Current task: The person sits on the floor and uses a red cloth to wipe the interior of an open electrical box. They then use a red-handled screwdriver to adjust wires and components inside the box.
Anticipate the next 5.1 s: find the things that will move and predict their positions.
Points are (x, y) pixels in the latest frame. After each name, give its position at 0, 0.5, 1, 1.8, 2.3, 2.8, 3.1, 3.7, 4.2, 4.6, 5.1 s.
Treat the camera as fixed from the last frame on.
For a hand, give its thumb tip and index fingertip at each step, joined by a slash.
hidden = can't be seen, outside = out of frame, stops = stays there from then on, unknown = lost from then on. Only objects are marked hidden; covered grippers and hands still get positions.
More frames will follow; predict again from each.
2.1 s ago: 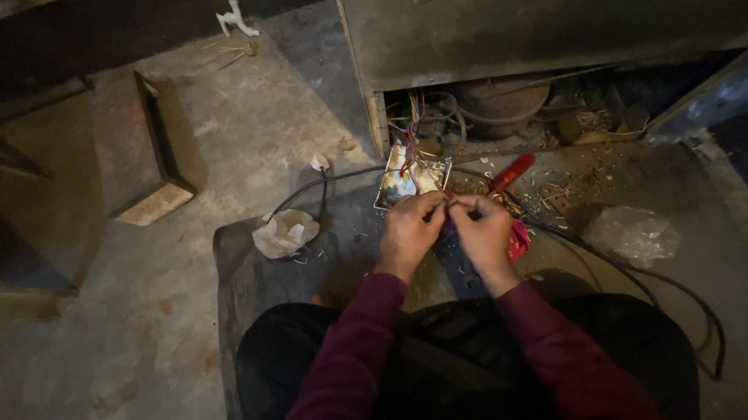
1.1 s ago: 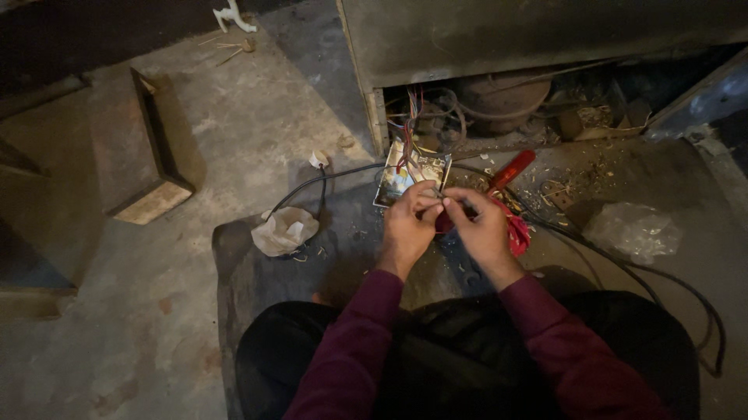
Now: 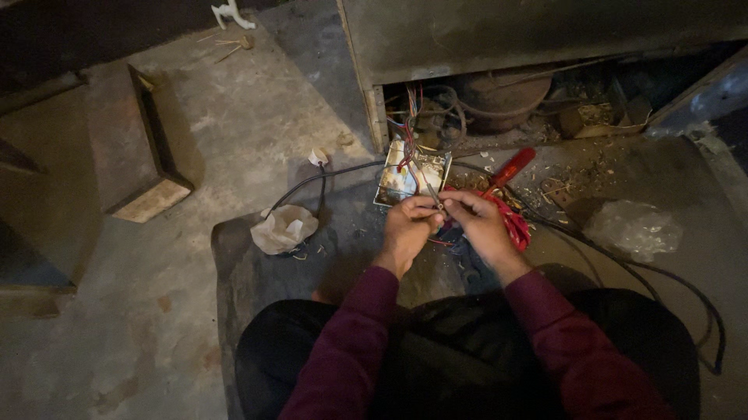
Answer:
left hand: (439, 221)/(435, 207) (439, 217)/(436, 200) (437, 219)/(440, 210) (423, 197)/(422, 181) (391, 161)/(390, 132) (422, 190)/(429, 186) (423, 190)/(426, 190) (420, 192)/(413, 168) (416, 197)/(418, 173) (426, 195)/(424, 179) (426, 190)/(427, 176)
right hand: (448, 203)/(440, 196) (445, 207)/(439, 198) (446, 196)/(434, 189) (442, 203)/(434, 194) (441, 214)/(435, 207) (454, 200)/(450, 195) (455, 199)/(456, 183) (440, 192)/(440, 189) (443, 200)/(436, 202) (444, 201)/(435, 200) (435, 204)/(431, 205)

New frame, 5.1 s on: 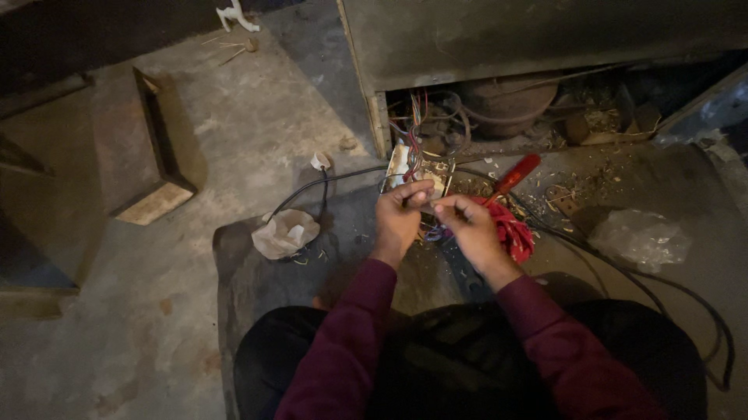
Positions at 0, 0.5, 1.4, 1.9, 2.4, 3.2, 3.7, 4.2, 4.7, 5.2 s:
left hand: (429, 196)/(431, 182) (418, 202)/(413, 190) (429, 202)/(425, 194) (428, 200)/(424, 191) (427, 199)/(423, 189) (430, 197)/(424, 187) (427, 202)/(423, 193) (426, 192)/(421, 169) (433, 191)/(428, 170) (424, 190)/(417, 169)
right hand: (439, 209)/(435, 210) (433, 187)/(426, 184) (439, 176)/(433, 176) (442, 180)/(436, 179) (443, 182)/(436, 181) (444, 186)/(437, 184) (442, 188)/(435, 184) (438, 185)/(430, 187) (441, 185)/(433, 177) (432, 187)/(428, 178)

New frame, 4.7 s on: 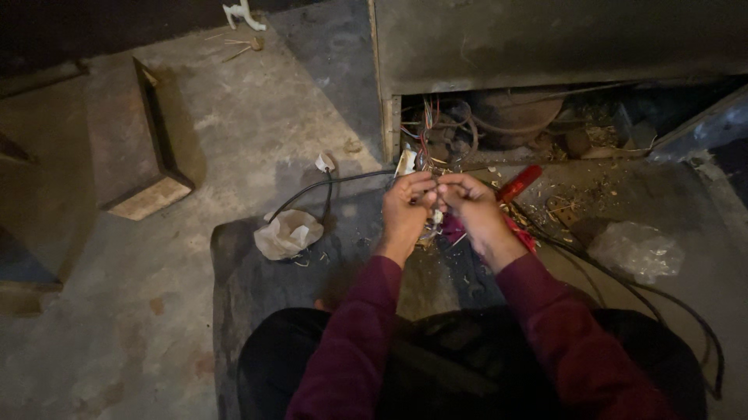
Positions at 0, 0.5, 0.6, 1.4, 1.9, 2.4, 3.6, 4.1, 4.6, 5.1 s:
left hand: (436, 195)/(431, 175) (427, 194)/(421, 173) (429, 199)/(421, 170) (438, 205)/(434, 181) (435, 206)/(433, 180) (437, 206)/(434, 191) (431, 206)/(435, 193) (432, 194)/(437, 195) (428, 195)/(431, 194) (436, 192)/(437, 189)

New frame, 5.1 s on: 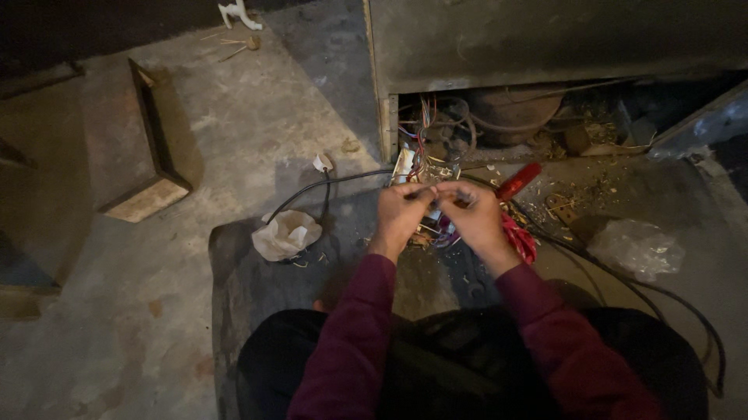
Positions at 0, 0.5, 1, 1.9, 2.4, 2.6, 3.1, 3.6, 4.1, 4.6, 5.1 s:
left hand: (434, 191)/(435, 188) (435, 191)/(435, 189) (431, 191)/(432, 188) (433, 197)/(433, 193) (434, 192)/(436, 188) (433, 194)/(434, 188) (435, 195)/(435, 192) (436, 199)/(438, 193) (431, 203)/(432, 196) (426, 212)/(428, 205) (429, 211)/(429, 207)
right hand: (441, 200)/(438, 187) (440, 201)/(440, 185) (437, 200)/(436, 186) (444, 196)/(440, 187) (445, 194)/(440, 186) (448, 197)/(441, 188) (443, 201)/(439, 188) (440, 204)/(439, 194) (442, 205)/(440, 195) (438, 200)/(429, 194) (436, 198)/(427, 198)

